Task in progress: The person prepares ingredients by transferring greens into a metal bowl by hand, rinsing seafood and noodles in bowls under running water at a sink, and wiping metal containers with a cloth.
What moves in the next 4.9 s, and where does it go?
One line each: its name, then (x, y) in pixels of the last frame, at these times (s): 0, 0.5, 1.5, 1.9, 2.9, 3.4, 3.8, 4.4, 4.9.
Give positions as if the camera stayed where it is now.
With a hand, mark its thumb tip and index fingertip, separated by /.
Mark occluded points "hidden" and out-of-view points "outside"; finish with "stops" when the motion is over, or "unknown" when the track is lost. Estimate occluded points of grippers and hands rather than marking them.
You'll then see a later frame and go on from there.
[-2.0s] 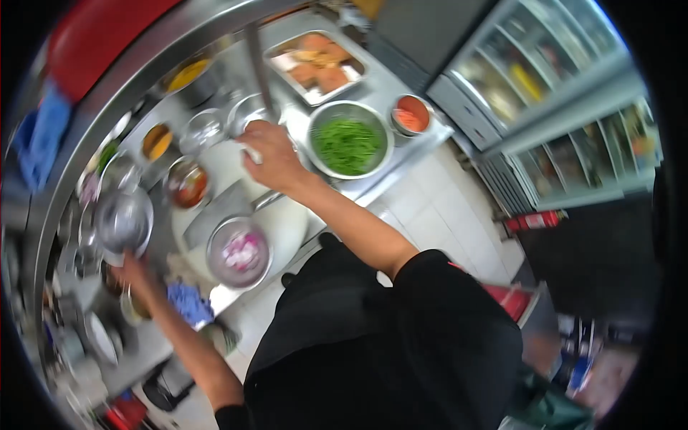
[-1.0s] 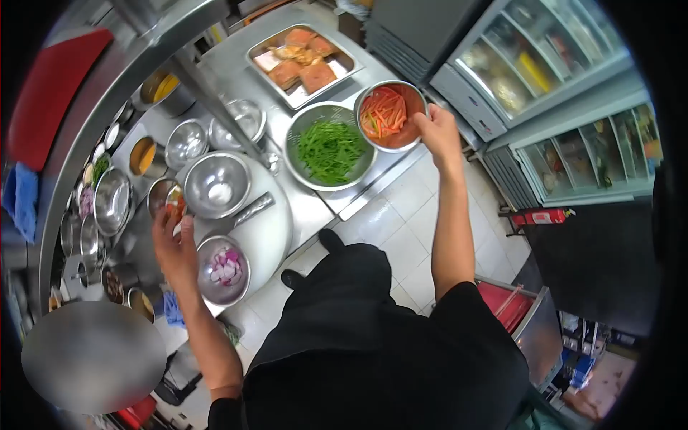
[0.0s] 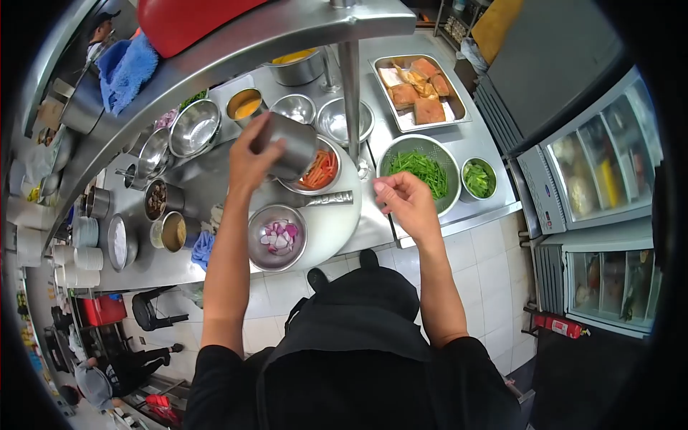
cylindrical steel container: (284, 146) (256, 171) (197, 360) (184, 388) (162, 384) (154, 389) (169, 375) (196, 360) (165, 382)
small periwinkle-blue cloth: (202, 248) (202, 248) (193, 270) (173, 345) (176, 365) (187, 380) (213, 364) (166, 367) (147, 361)
left hand: (279, 140)/(270, 115) (219, 158)/(243, 143) (188, 363)/(193, 355) (183, 383)/(188, 369) (164, 376)/(155, 359) (153, 383)/(142, 356) (159, 363)/(156, 351) (203, 357)/(204, 348) (180, 369)/(171, 362)
right hand: (375, 183)/(379, 185) (274, 169)/(267, 159) (202, 279)/(194, 263) (177, 349)/(170, 338) (190, 373)/(182, 364) (187, 379)/(169, 370) (203, 352)/(199, 348) (182, 378)/(172, 365) (146, 364)/(146, 356)

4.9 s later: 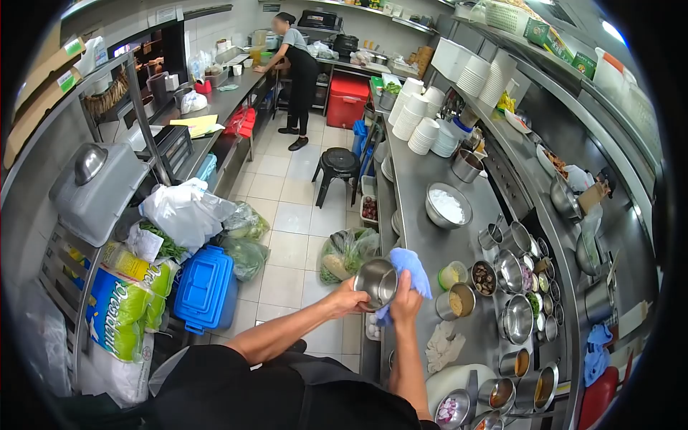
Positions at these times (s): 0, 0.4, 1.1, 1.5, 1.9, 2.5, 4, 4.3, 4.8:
cylindrical steel container: (375, 284) (353, 292) (356, 273) (358, 319) (384, 286) (358, 285) (356, 275) (294, 270) (310, 296)
small periwinkle-blue cloth: (409, 275) (393, 278) (366, 320) (369, 305) (386, 310) (410, 287) (378, 302) (406, 353) (456, 348)
left hand: (369, 295)/(376, 282) (370, 299)/(375, 276) (355, 260)/(355, 253) (352, 311)/(352, 304) (368, 295)/(371, 264) (347, 270)/(362, 277) (347, 265)/(348, 249) (276, 256)/(287, 255) (298, 279)/(313, 282)
right hand: (407, 272)/(404, 265) (382, 285)/(379, 277) (387, 289)/(375, 300) (364, 311)/(378, 295) (377, 294)/(379, 293) (381, 292)/(393, 282) (375, 302)/(378, 280) (413, 352)/(422, 340) (579, 336)/(583, 335)

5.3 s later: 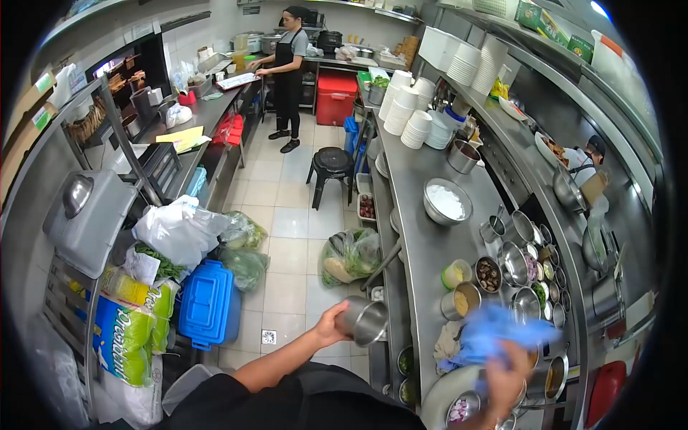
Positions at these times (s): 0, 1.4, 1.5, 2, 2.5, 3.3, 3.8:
cylindrical steel container: (362, 320) (378, 318) (372, 315) (364, 306) (345, 314) (365, 320) (312, 323)
light blue towel: (497, 335) (388, 321) (385, 322) (385, 293) (364, 290) (366, 349) (508, 353)
left hand: (344, 299)/(363, 302) (380, 310)/(364, 284) (372, 306)/(363, 289) (364, 321)/(371, 316) (370, 300)/(378, 286) (360, 298)/(355, 292) (305, 327)/(307, 316)
right hand: (493, 356)/(501, 338) (366, 334)/(362, 329) (364, 336)/(363, 331) (382, 293)/(383, 291) (359, 314)/(366, 296) (381, 309)/(369, 309) (517, 356)/(512, 361)

